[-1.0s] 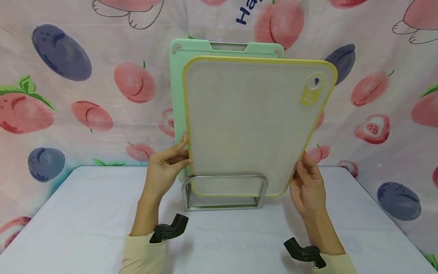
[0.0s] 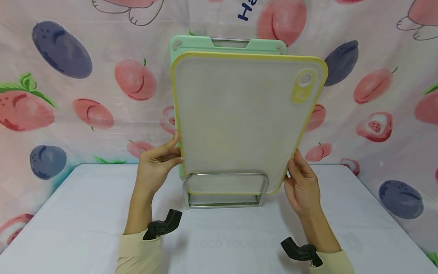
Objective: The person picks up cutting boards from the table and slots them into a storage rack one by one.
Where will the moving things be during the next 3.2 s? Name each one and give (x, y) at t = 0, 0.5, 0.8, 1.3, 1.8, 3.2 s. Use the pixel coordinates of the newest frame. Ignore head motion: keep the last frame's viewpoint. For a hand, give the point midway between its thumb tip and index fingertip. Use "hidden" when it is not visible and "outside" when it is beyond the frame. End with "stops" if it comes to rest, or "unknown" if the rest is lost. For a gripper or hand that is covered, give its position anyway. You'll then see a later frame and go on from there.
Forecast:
white cutting board with yellow rim: (241, 122) (238, 121) (234, 121) (232, 120) (230, 120) (227, 121)
left hand: (183, 147) (178, 147) (177, 147) (175, 147) (174, 145) (174, 142)
right hand: (294, 156) (290, 156) (288, 156) (285, 156) (283, 156) (277, 158)

